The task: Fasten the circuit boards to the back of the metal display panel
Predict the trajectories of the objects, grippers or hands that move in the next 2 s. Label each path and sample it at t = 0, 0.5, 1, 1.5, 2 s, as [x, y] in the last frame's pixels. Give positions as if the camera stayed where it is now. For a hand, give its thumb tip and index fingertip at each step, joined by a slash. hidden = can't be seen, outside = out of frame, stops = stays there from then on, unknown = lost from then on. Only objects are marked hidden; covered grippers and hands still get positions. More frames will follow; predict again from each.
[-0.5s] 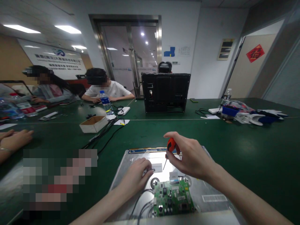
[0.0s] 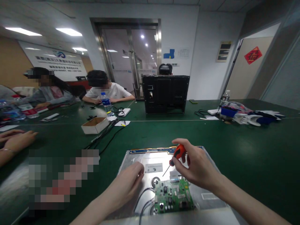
orange and black screwdriver: [177, 154] [183, 165] [182, 170] [181, 172] [182, 175]
left hand: [142, 175]/[143, 180] [150, 203]/[156, 205] [154, 207]/[157, 212] [155, 207]/[158, 214] [155, 210]/[158, 215]
right hand: [175, 158]/[172, 146] [180, 168]/[178, 156] [179, 174]/[178, 161] [178, 177]/[177, 163] [179, 181]/[178, 163]

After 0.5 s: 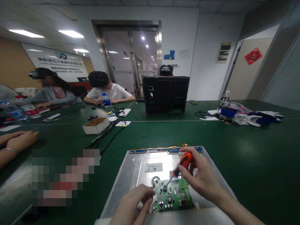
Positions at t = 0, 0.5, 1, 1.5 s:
orange and black screwdriver: [183, 164] [182, 169] [181, 171] [182, 174]
left hand: [150, 201]/[156, 203] [154, 206]/[157, 210] [155, 206]/[158, 212] [155, 209]/[157, 213]
right hand: [180, 167]/[178, 155] [178, 173]/[177, 160] [178, 176]/[176, 162] [179, 179]/[178, 162]

